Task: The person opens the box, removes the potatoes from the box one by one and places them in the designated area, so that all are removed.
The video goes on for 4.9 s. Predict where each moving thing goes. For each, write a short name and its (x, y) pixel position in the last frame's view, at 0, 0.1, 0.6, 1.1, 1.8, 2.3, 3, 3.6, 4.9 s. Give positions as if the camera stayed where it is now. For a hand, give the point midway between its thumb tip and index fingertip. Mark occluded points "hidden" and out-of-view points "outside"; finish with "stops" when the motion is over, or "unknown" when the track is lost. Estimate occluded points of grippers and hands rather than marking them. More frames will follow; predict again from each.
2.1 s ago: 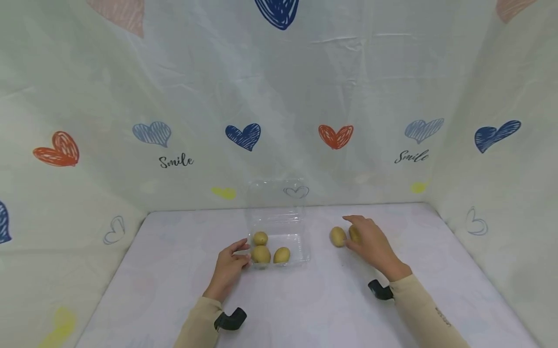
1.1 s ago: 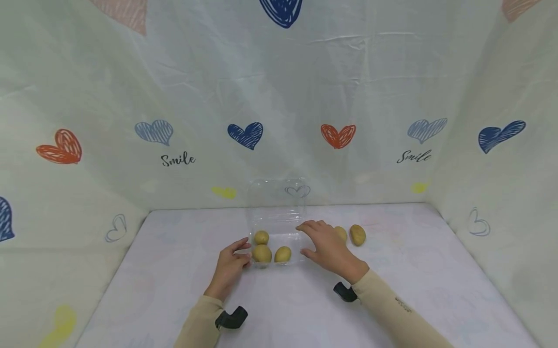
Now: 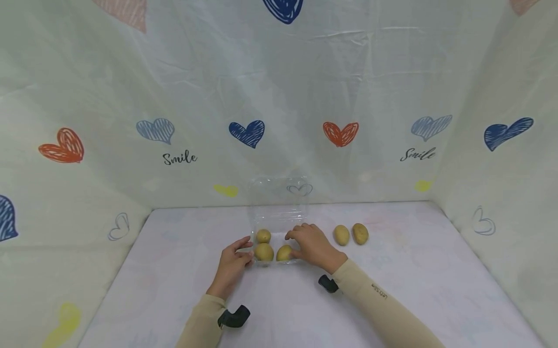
small yellow potato: (284, 253) (284, 253) (285, 254) (285, 253) (286, 252) (287, 249) (298, 241) (321, 241) (371, 238)
right hand: (285, 251) (285, 251) (285, 253) (282, 256) (283, 255) (283, 252) (294, 246) (317, 246) (368, 241)

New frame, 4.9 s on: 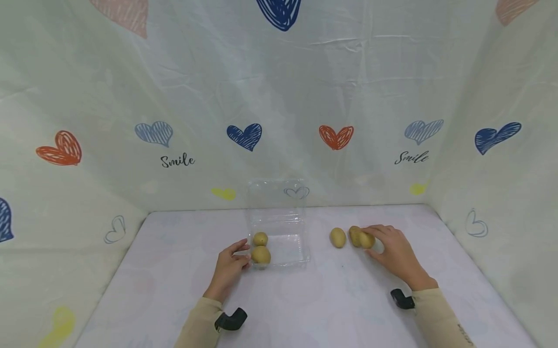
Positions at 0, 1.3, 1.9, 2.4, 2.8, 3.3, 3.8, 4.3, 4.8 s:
right hand: (364, 243) (369, 239) (370, 240) (370, 239) (360, 234) (326, 239) (292, 243) (271, 250) (261, 256)

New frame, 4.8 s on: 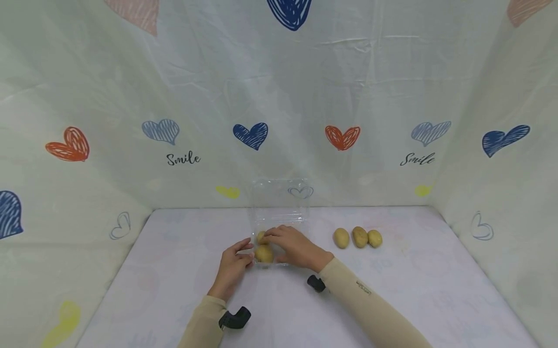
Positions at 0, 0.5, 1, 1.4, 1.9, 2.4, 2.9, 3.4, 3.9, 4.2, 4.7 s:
large round potato: (264, 254) (264, 255) (265, 255) (264, 255) (271, 248) (288, 246) (311, 244) (333, 252) (346, 263) stops
right hand: (265, 254) (261, 258) (260, 260) (261, 260) (267, 251) (284, 250) (308, 248) (331, 257) (344, 267) stops

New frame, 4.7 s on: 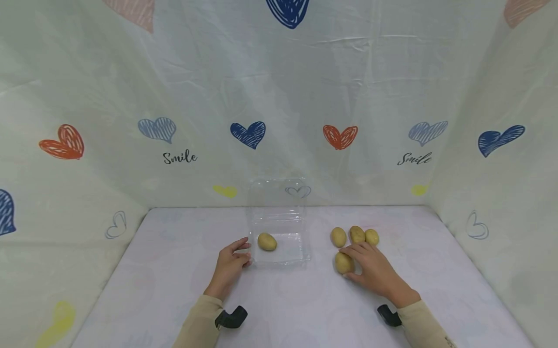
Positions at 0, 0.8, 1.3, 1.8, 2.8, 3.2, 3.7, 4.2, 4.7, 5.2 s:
right hand: (342, 265) (342, 261) (341, 260) (340, 260) (316, 253) (291, 246) (270, 244) (263, 245) (263, 247) (266, 250)

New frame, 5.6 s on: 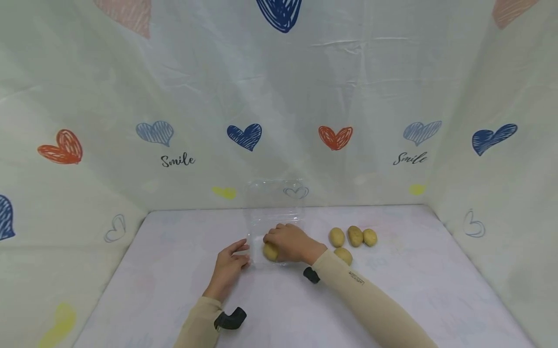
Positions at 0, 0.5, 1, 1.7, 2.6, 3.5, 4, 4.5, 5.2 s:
oval yellow potato: (271, 251) (286, 240) (305, 239) (331, 243) (353, 249) (361, 259) stops
right hand: (268, 252) (282, 244) (303, 243) (328, 247) (352, 252) (360, 261) stops

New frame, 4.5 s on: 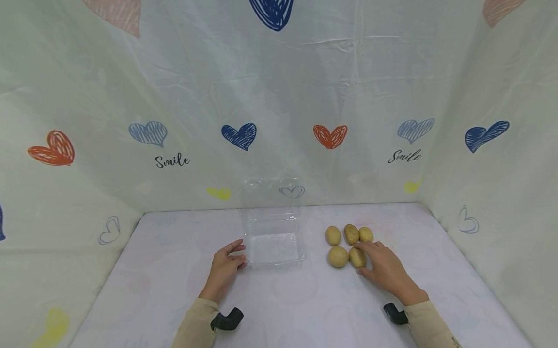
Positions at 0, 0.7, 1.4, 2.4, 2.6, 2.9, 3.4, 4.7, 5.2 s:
left hand: (241, 251) (240, 251) (240, 251) (240, 251) (238, 250) (226, 251) (202, 250) (175, 246) (177, 247)
right hand: (356, 260) (355, 260) (358, 259) (371, 254) (374, 254) (379, 253) (386, 251) (401, 243) (401, 243)

